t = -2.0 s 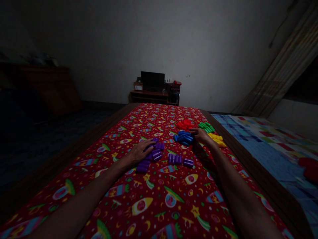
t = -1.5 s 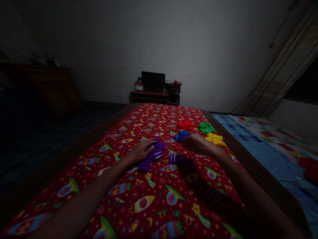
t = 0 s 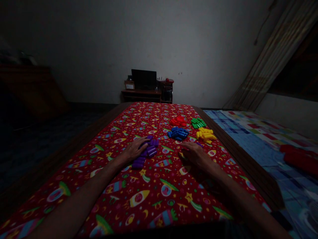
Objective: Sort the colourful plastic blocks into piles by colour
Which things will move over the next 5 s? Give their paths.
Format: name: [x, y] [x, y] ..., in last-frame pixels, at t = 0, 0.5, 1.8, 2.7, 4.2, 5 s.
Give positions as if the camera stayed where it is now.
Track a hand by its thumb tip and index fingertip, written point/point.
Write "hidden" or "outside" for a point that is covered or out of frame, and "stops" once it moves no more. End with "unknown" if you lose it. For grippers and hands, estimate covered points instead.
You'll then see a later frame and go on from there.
ribbed purple block: [152, 151] hidden [166, 159] hidden [202, 156] hidden
purple plastic block: [154, 143] hidden hidden [160, 153] [151, 156] [174, 143]
left hand: [148, 144]/[150, 141] [147, 147]/[152, 143] [162, 166]/[166, 155] [160, 156]/[161, 151] [152, 146]/[154, 144] [148, 146]/[150, 140]
right hand: [184, 151]/[180, 147] [149, 157]/[145, 146] unknown

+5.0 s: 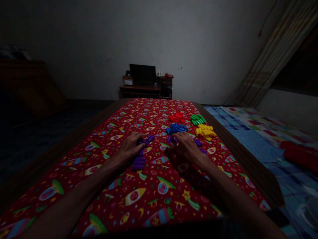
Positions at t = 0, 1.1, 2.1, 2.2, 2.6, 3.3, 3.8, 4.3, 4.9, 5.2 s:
purple plastic block: [150, 139] [157, 135] [158, 132] [158, 133] [165, 138] [187, 143] hidden hidden hidden hidden
purple plastic block: hidden hidden hidden hidden [146, 138] [157, 146] [165, 140] hidden hidden hidden
purple plastic block: hidden hidden hidden hidden [150, 132] [150, 132] [150, 132] [152, 136] [160, 137] [161, 142]
left hand: [145, 143]/[147, 137] [159, 144]/[157, 128] [159, 141]/[160, 140] [159, 141]/[159, 141] [165, 147]/[165, 149] [160, 152]/[161, 145] [165, 141]/[165, 140] [155, 137]/[157, 134] [159, 139]/[160, 137] [163, 146]/[166, 140]
right hand: [174, 146]/[171, 139] [180, 144]/[179, 147] [180, 141]/[177, 140] [186, 141]/[183, 141] [170, 147]/[164, 139] [193, 137]/[194, 140] [181, 135]/[179, 137] [186, 144]/[182, 145] [173, 145]/[168, 142] [172, 147]/[167, 145]

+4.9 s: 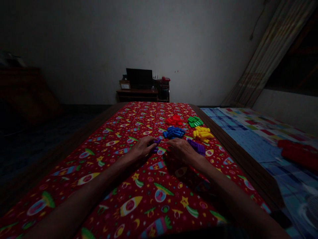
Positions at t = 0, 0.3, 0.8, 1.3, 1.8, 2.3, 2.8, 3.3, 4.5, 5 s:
purple plastic block: [157, 141] [158, 146] [157, 152] [160, 150] [168, 152] [169, 155] hidden hidden hidden hidden
left hand: [156, 143]/[158, 141] [160, 150]/[163, 143] [159, 158]/[162, 148] [159, 153]/[160, 148] [173, 156]/[174, 153] [171, 160]/[172, 151] [172, 153]/[169, 146] [168, 146]/[169, 151] [109, 135]/[110, 130] [108, 135]/[110, 131]
right hand: [170, 148]/[165, 146] [169, 151]/[165, 149] [176, 148]/[171, 145] [195, 151]/[191, 147] [177, 154]/[172, 150] [184, 142]/[183, 145] [170, 156]/[162, 151] [188, 153]/[186, 150] [222, 126]/[218, 129] [222, 127]/[218, 129]

